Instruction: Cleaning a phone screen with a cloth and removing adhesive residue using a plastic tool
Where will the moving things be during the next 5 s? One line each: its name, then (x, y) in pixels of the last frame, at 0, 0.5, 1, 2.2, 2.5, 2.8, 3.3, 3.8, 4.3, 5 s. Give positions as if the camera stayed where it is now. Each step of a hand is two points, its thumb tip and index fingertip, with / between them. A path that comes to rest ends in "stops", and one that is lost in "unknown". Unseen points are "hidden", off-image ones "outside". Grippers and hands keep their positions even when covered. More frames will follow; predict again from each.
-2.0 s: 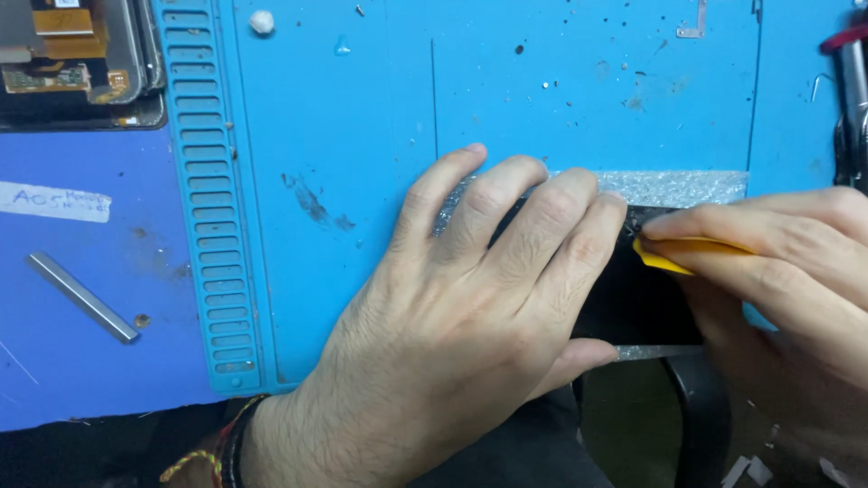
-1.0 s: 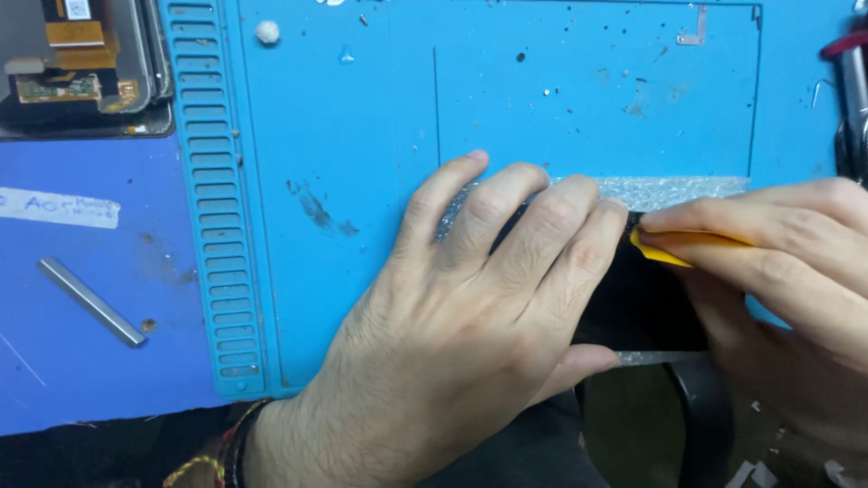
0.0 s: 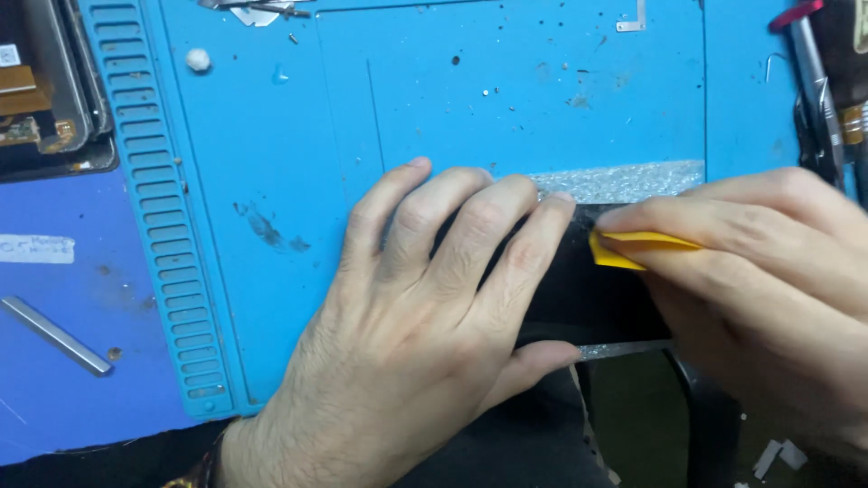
yellow plastic scraper card: (628, 248) (671, 244) (650, 241) (638, 236) (673, 251) (659, 248) (650, 246) (658, 247) (657, 244) (642, 225)
left hand: (568, 368)/(556, 199) (578, 366)/(556, 196) (577, 358)/(550, 193) (576, 360)/(542, 196) (574, 372)/(545, 200) (571, 367)/(543, 201) (571, 365)/(539, 203) (571, 365)/(537, 203) (570, 363)/(538, 201) (573, 359)/(543, 194)
right hand: (655, 268)/(629, 234) (711, 272)/(674, 228) (644, 258)/(626, 223) (641, 260)/(619, 224) (678, 267)/(656, 242) (660, 264)/(643, 230) (645, 267)/(631, 230) (665, 261)/(641, 227) (662, 247)/(642, 230) (639, 232)/(622, 211)

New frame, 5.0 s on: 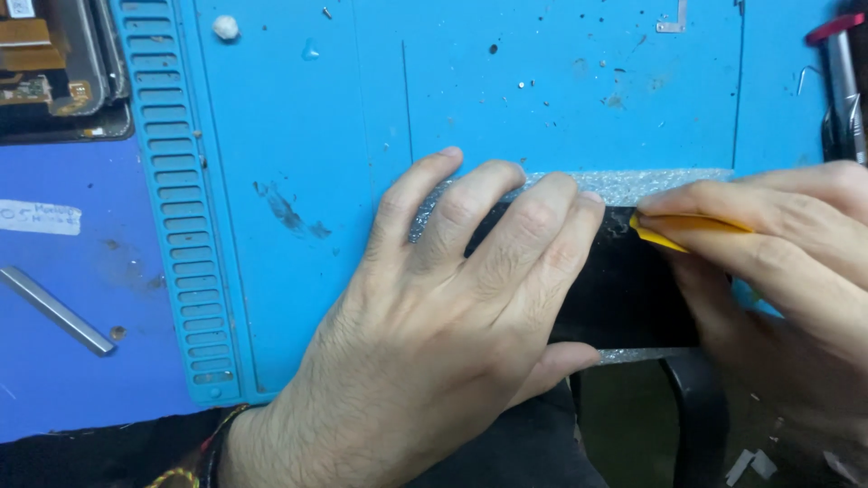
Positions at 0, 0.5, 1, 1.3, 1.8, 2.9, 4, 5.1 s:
left hand: (590, 363)/(580, 194) (585, 364)/(576, 198) (597, 365)/(582, 193) (607, 355)/(584, 195) (606, 359)/(589, 193) (607, 356)/(591, 193) (618, 345)/(591, 190) (609, 354)/(598, 195)
right hand: (667, 238)/(651, 215) (667, 232)/(651, 218) (670, 245)/(658, 216) (668, 262)/(651, 206) (681, 249)/(661, 213) (667, 244)/(644, 203) (672, 249)/(654, 206) (688, 251)/(658, 220)

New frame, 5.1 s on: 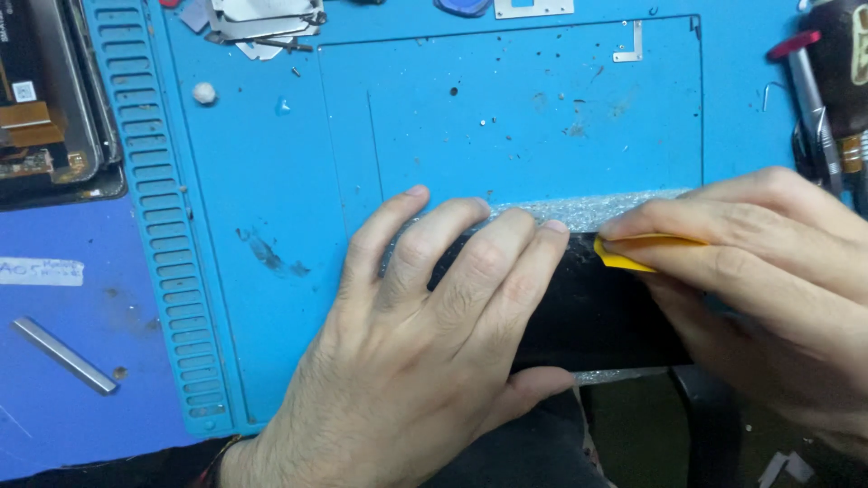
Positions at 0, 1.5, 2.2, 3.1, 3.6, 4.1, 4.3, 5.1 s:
yellow plastic scraper card: (633, 251) (673, 263) (636, 258) (616, 253) (639, 253) (659, 263) (625, 255) (621, 256)
right hand: (647, 273)/(615, 244) (681, 291)/(653, 256) (636, 275)/(613, 244) (625, 280)/(594, 241) (641, 262)/(618, 244) (669, 283)/(636, 248) (636, 287)/(605, 239) (627, 282)/(598, 247)

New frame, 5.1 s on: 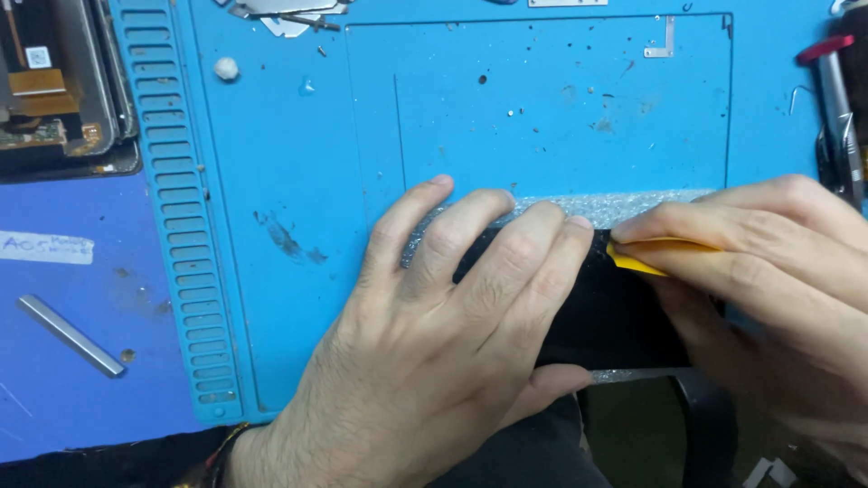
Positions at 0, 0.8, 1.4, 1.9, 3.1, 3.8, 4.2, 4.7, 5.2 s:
yellow plastic scraper card: (647, 253) (648, 257) (647, 258) (650, 260) (643, 262) (678, 267) (630, 257) (637, 264) (662, 269)
left hand: (587, 383)/(572, 219) (585, 383)/(569, 222) (581, 381)/(567, 220) (582, 382)/(569, 220) (584, 381)/(568, 222) (573, 397)/(573, 231) (580, 379)/(567, 223) (586, 384)/(564, 227) (583, 390)/(568, 229)
right hand: (653, 280)/(623, 244) (653, 281)/(628, 245) (655, 287)/(624, 247) (655, 283)/(630, 246) (650, 290)/(622, 250) (676, 276)/(656, 256) (658, 287)/(633, 246) (645, 285)/(614, 245) (669, 292)/(640, 254)

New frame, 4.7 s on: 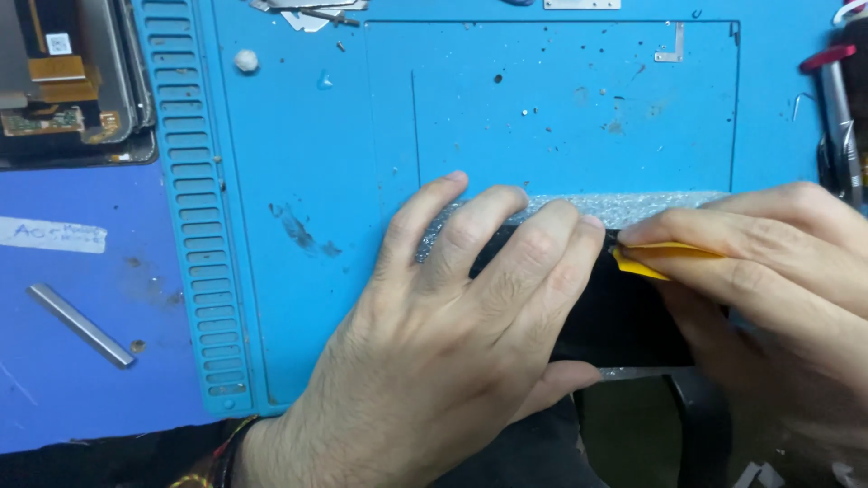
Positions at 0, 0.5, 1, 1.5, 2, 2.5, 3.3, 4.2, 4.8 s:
yellow plastic scraper card: (651, 259) (675, 264) (681, 260) (668, 255) (652, 253) (660, 251) (682, 258) (686, 268) (671, 266)
right hand: (659, 279)/(628, 240) (682, 285)/(653, 249) (696, 271)/(664, 246) (677, 285)/(648, 243) (679, 290)/(657, 248) (669, 270)/(644, 235) (678, 269)/(660, 243) (679, 293)/(657, 254) (675, 289)/(651, 244)

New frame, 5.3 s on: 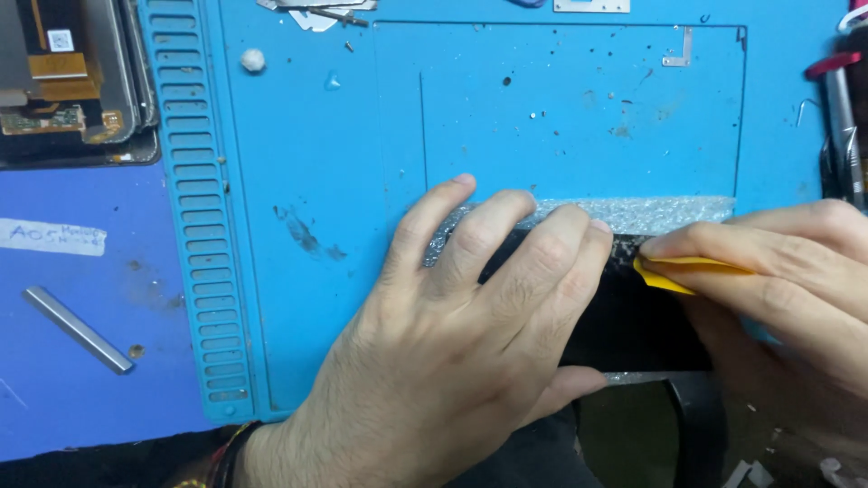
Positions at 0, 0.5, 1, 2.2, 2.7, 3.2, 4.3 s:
yellow plastic scraper card: (674, 272) (670, 268) (656, 260) (686, 281) (680, 280) (764, 261) (776, 299)
left hand: (616, 374)/(591, 228) (621, 373)/(593, 224) (603, 374)/(596, 220) (596, 388)/(602, 223) (607, 382)/(601, 224) (592, 394)/(605, 230) (602, 392)/(630, 250)
right hand: (679, 294)/(655, 258) (673, 287)/(652, 255) (662, 286)/(638, 243) (691, 299)/(661, 261) (685, 307)/(653, 260) (743, 311)/(722, 252) (790, 349)/(773, 292)

